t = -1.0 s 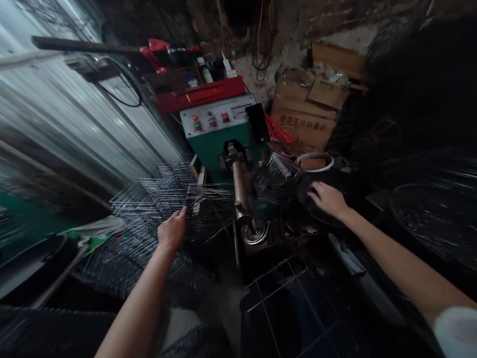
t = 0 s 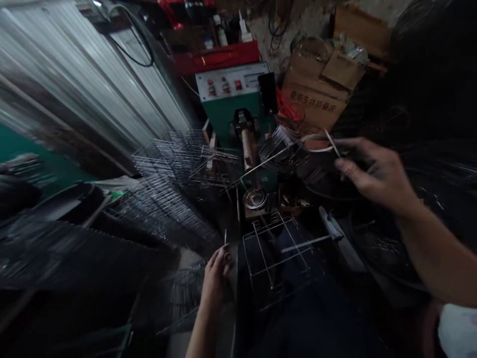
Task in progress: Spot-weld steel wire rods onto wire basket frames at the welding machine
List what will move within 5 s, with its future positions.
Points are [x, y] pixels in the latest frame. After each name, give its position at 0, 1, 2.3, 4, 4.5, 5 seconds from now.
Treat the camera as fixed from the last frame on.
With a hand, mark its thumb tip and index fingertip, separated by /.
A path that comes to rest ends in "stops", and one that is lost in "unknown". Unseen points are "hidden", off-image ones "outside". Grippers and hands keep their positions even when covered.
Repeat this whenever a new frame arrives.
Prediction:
rectangular wire frame: [282, 194] [281, 256] [282, 252] hidden hidden hidden
left hand: [224, 250]/[229, 246] [252, 260]/[246, 246] [249, 253]/[243, 240] unknown
right hand: [335, 165]/[330, 147] [304, 237]/[296, 224] [298, 226]/[293, 218] [315, 189]/[316, 186] [332, 173]/[332, 173] [332, 217]/[330, 225]

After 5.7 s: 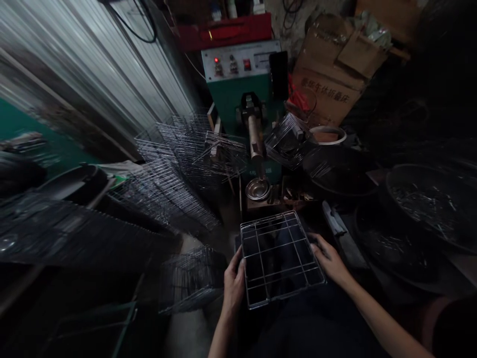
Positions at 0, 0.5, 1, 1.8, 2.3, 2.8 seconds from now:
wire grid basket: [279, 259] [279, 259] [279, 252] [286, 266] [286, 266] [281, 261]
rectangular wire frame: [282, 259] [281, 259] [281, 250] [298, 272] [308, 282] [291, 268]
left hand: [246, 257]/[244, 246] [248, 257]/[244, 245] [238, 247]/[235, 237] [255, 255]/[252, 235] [264, 253]/[260, 228] [243, 242]/[239, 227]
right hand: [311, 244]/[304, 235] [310, 247]/[305, 238] [312, 235]/[305, 228] [302, 213]/[311, 230] [306, 230]/[325, 244] [317, 213]/[305, 212]

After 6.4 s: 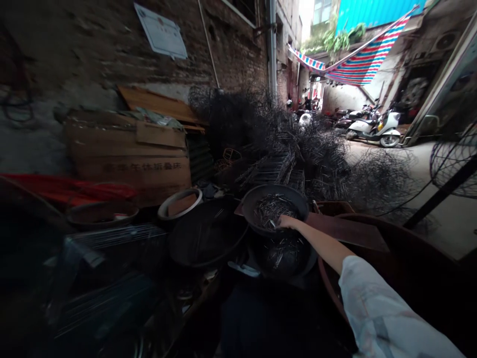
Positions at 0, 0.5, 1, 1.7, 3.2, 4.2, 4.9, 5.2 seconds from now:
bunch of short steel rods: [274, 221] [282, 210] [176, 325] outside outside outside outside outside
right hand: [275, 227]/[277, 225] [277, 216]/[278, 213] [166, 357]/[177, 337] outside outside outside outside outside

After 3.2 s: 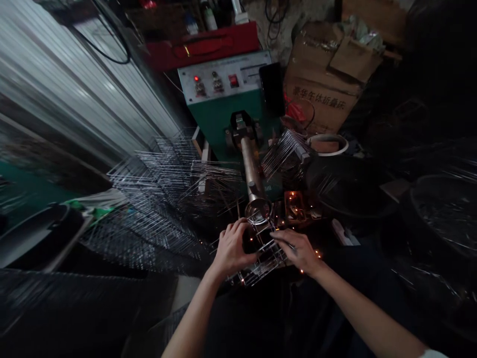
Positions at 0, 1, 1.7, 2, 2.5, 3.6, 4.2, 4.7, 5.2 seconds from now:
wire grid basket: [261, 254] [253, 239] [259, 233] [251, 229] [266, 241] [296, 232] [295, 230] [293, 229] [282, 227]
bunch of short steel rods: [285, 244] [278, 222] [280, 221] [300, 238] [273, 271] [283, 245] [286, 248] [283, 242] [277, 228]
left hand: [256, 253]/[252, 228] [251, 230]/[247, 207] [246, 238]/[235, 203] [237, 253]/[217, 224] [251, 273]/[228, 239] [286, 257]/[263, 222] [283, 251]/[262, 218] [281, 246]/[263, 217] [274, 233]/[258, 209]
right hand: [277, 242]/[268, 235] [270, 220]/[268, 221] [277, 224]/[278, 223] [294, 242]/[299, 237] [273, 286]/[272, 275] [287, 254]/[275, 248] [283, 250]/[271, 246] [281, 245]/[271, 242] [273, 229]/[270, 228]

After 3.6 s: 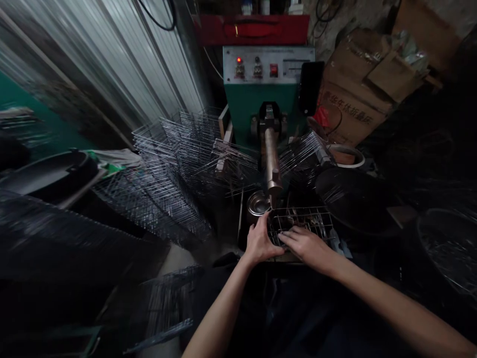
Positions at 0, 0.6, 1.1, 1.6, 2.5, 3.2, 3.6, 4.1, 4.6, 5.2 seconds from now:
wire grid basket: [300, 229] [299, 226] [298, 224] [287, 220] [287, 215] [283, 212] [281, 212] [279, 217] [282, 238] [299, 229]
bunch of short steel rods: [285, 237] [288, 239] [286, 234] [283, 220] [286, 216] [285, 210] [304, 214] [305, 244] [278, 257] [284, 243]
left hand: [284, 249]/[269, 212] [282, 243]/[269, 208] [282, 238]/[270, 208] [277, 225]/[266, 199] [278, 224]/[265, 197] [274, 217]/[262, 191] [264, 237]/[239, 205] [262, 242]/[251, 220] [264, 261]/[252, 221] [280, 249]/[269, 211]
right hand: [287, 246]/[277, 238] [285, 241]/[275, 235] [284, 236]/[275, 231] [279, 219]/[277, 219] [280, 217]/[281, 216] [278, 208]/[280, 209] [298, 214]/[295, 213] [308, 251]/[302, 238] [273, 257]/[269, 259] [287, 248]/[274, 242]

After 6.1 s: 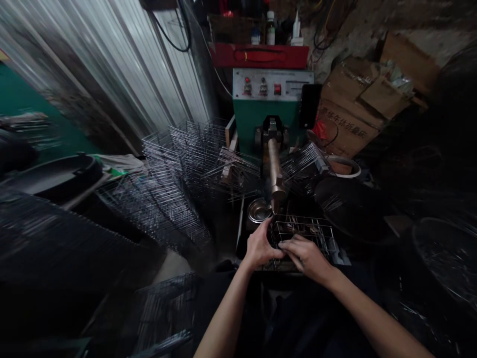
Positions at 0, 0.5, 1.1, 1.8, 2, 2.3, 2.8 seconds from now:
wire grid basket: [302, 239] [297, 231] [299, 233] [295, 231] [292, 227] [291, 222] [289, 222]
bunch of short steel rods: [291, 254] [285, 239] [284, 240] [284, 234] [282, 229] [282, 225] [283, 224]
left hand: [281, 252]/[272, 216] [279, 243]/[270, 210] [281, 245]/[270, 212] [282, 241]/[269, 211] [279, 234]/[267, 206] [278, 229]/[266, 203] [278, 229]/[266, 203]
right hand: [286, 249]/[276, 247] [283, 240]/[275, 238] [283, 241]/[274, 239] [289, 238]/[275, 233] [285, 231]/[274, 226] [282, 225]/[276, 222] [282, 224]/[278, 219]

